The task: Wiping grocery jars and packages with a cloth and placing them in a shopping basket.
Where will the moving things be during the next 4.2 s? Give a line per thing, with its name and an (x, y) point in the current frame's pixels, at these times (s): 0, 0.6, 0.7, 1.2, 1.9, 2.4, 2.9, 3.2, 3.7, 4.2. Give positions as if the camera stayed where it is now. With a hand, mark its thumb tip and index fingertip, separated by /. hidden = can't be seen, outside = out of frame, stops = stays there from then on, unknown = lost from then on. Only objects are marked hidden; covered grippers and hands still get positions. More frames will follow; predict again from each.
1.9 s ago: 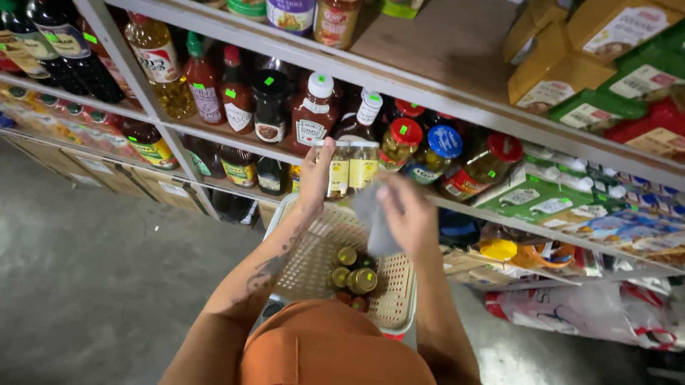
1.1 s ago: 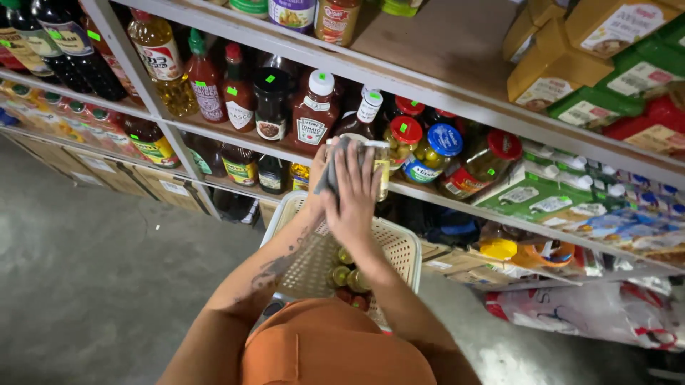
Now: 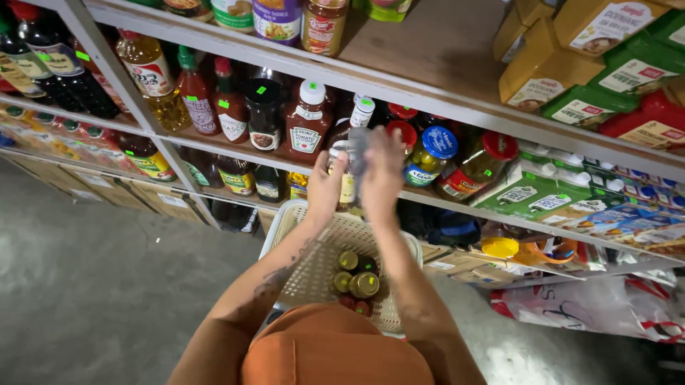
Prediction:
gray cloth: (359, 152) (337, 169) (345, 181) (358, 175) (312, 185) (331, 172) (340, 202) (354, 159) (397, 184) (451, 108)
pair of white-lidded jars with yellow labels: (345, 176) (363, 166) (349, 166) (341, 177) (352, 155) (369, 174) (351, 169) (341, 176) (360, 164) (452, 6)
left hand: (343, 157)/(339, 154) (316, 152)/(335, 156) (319, 154)/(337, 159) (342, 159)/(340, 159) (301, 151)/(345, 145) (334, 169)/(340, 156) (348, 178)/(347, 171) (337, 159)/(332, 152) (329, 133)/(338, 133) (425, 25)/outside
right hand: (367, 157)/(363, 141) (324, 196)/(332, 167) (332, 183)/(340, 156) (371, 148)/(371, 142) (324, 197)/(323, 171) (327, 177)/(335, 149) (346, 158)/(350, 149) (361, 165)/(363, 157) (424, 159)/(424, 148) (443, 49)/(483, 2)

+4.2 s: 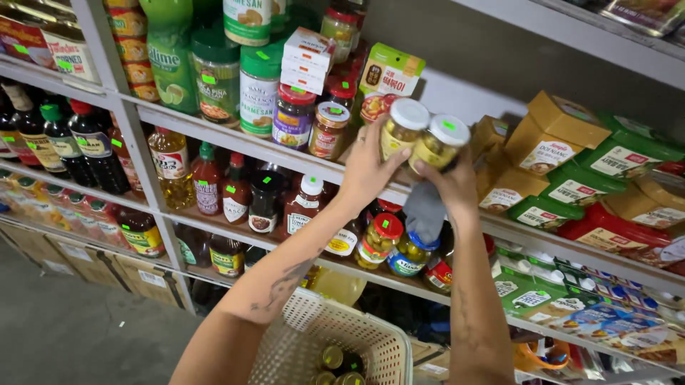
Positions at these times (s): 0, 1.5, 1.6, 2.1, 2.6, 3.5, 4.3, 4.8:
gray cloth: (425, 209) (401, 160) (400, 162) (412, 200) (348, 371) outside outside outside
pair of white-lidded jars with yellow labels: (423, 139) (388, 110) (387, 109) hidden hidden hidden hidden hidden
pair of red-lidded jars with white labels: outside outside outside outside outside outside outside (328, 381)
large gold-lidded garlic crunch jar: (350, 380) (350, 380) (350, 380) (350, 380) (350, 380) (288, 381) (303, 370) (299, 381)
left hand: (403, 150)/(385, 114) (386, 136)/(360, 114) (385, 136)/(360, 114) (390, 186)/(385, 183) (321, 347)/(319, 344) (298, 353)/(299, 357) (309, 351)/(307, 336) (322, 363)/(330, 338)
right hand: (417, 166)/(446, 137) (387, 131)/(401, 121) (387, 131)/(403, 122) (424, 180)/(437, 176) (340, 339)/(354, 326) (298, 372)/(307, 349) (331, 371)/(328, 358) (337, 378)/(331, 348)

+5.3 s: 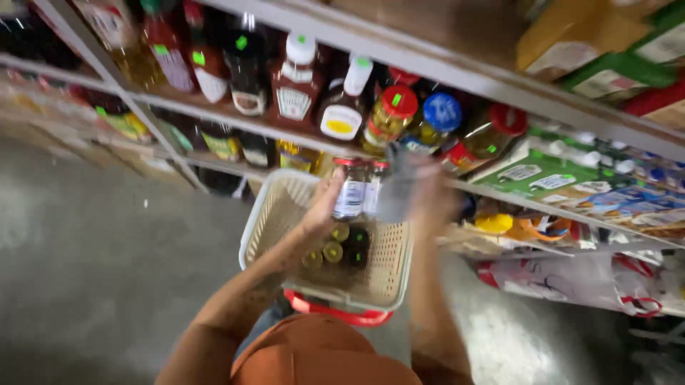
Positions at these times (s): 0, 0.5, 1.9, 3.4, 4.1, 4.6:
gray cloth: (396, 187) (369, 179) (402, 133) (374, 208) (376, 191) (377, 216)
pair of red-lidded jars with white labels: (360, 190) (380, 156) (358, 160) (366, 146) (353, 160) (354, 159)
left hand: (341, 175)/(353, 170) (353, 139)/(362, 136) (347, 138)/(348, 118) (391, 173)/(330, 98) (319, 150)/(347, 123) (299, 142)/(353, 115)
right hand: (421, 176)/(419, 161) (353, 184)/(369, 150) (386, 147)/(385, 142) (411, 181)/(394, 155) (392, 158)/(389, 126) (402, 172)/(404, 136)

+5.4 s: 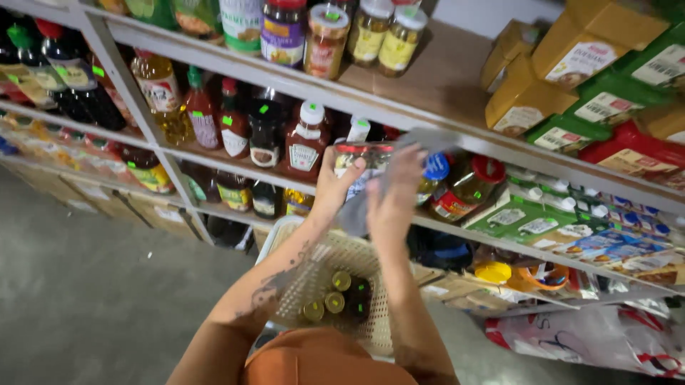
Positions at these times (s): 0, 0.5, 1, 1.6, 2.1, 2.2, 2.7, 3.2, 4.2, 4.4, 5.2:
gray cloth: (369, 192) (425, 223) (426, 133) (430, 127) (434, 107) (432, 106) (433, 110) (424, 116) (332, 288) (322, 290) (349, 254)
pair of white-lidded jars with yellow labels: (384, 41) (384, 41) (384, 41) (384, 41) (410, 13) (408, 12) (407, 15) (407, 15) hidden hidden hidden
pair of red-lidded jars with white labels: (362, 169) (401, 147) (400, 57) (387, 64) (386, 68) (386, 68) (386, 68) (388, 66) hidden hidden hidden
large gold-lidded garlic crunch jar: (312, 310) (312, 310) (312, 310) (312, 310) (312, 310) (312, 310) (312, 310) (312, 310) (312, 310) (319, 299) (334, 273)
left hand: (361, 162)/(353, 149) (394, 142)/(380, 100) (386, 65)/(388, 9) (388, 39)/(382, 2) outside/(375, 5) (383, 3)/(375, 9) (388, 13)/(387, 4) (363, 44)/(383, 13) (320, 279)/(322, 275) (314, 289)/(314, 287) (337, 283)/(335, 246)
right hand: (379, 179)/(407, 156) (416, 171)/(430, 136) (405, 83)/(425, 61) (418, 76)/(422, 61) (410, 62)/(416, 25) (409, 61)/(416, 23) (433, 50)/(440, 27) (410, 81)/(432, 38) (334, 281)/(338, 265) (327, 292)/(321, 276) (344, 273)/(339, 240)

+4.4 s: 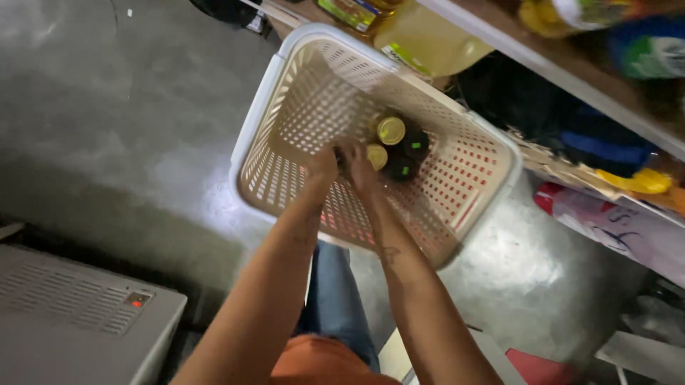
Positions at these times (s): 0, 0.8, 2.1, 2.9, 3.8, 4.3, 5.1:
gray cloth: (342, 160) (401, 177) outside outside (568, 293) (683, 255) outside
large gold-lidded garlic crunch jar: (336, 158) (361, 161) (554, 27) (553, 10) (570, 32) outside (566, 49)
left hand: (333, 153)/(333, 148) (368, 203)/(379, 142) outside outside outside (669, 139)/(639, 4) outside
right hand: (348, 163)/(345, 141) (384, 204)/(392, 149) outside (684, 311)/outside outside outside outside

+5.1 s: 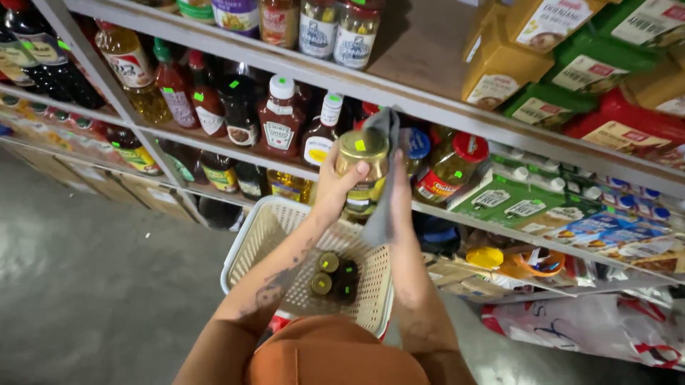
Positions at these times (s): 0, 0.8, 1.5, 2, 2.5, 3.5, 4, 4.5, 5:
gray cloth: (385, 187) (372, 209) (399, 195) (428, 156) (429, 102) (418, 105) stops
large gold-lidded garlic crunch jar: (362, 171) (377, 157) (363, 153) (456, 53) (439, 9) (419, 7) (423, 3) stops
left hand: (364, 165)/(357, 138) (382, 166)/(357, 131) (355, 145)/(356, 125) (440, 79)/(416, 33) (431, 35)/outside (415, 48)/(404, 46) (419, 47)/(407, 39) stops
right hand: (388, 162)/(386, 139) (400, 186)/(386, 156) (417, 175)/(408, 172) (421, 100)/(475, 54) (423, 51)/(458, 15) (412, 45)/(432, 38) (416, 46)/(434, 45) (416, 41)/(431, 45) (417, 41)/(428, 44)

